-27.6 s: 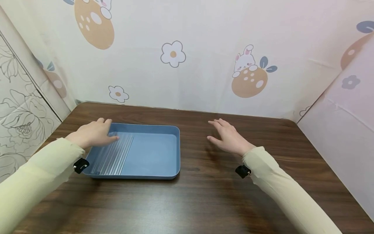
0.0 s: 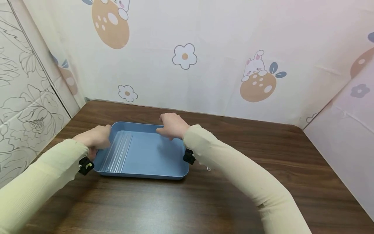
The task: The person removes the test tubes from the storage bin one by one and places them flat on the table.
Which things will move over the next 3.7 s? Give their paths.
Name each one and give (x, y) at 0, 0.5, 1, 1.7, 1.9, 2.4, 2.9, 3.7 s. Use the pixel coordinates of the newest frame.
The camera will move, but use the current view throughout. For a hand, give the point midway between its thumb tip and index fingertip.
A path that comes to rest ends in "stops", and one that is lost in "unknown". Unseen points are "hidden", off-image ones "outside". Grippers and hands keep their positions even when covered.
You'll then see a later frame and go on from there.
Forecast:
clear test tube: (124, 154) (124, 154) (124, 154) (124, 154) (122, 154) (136, 150) (139, 149) (152, 138)
right hand: (163, 126) (153, 134) (142, 139) (131, 144) (128, 146) (135, 144) (138, 144) (152, 129)

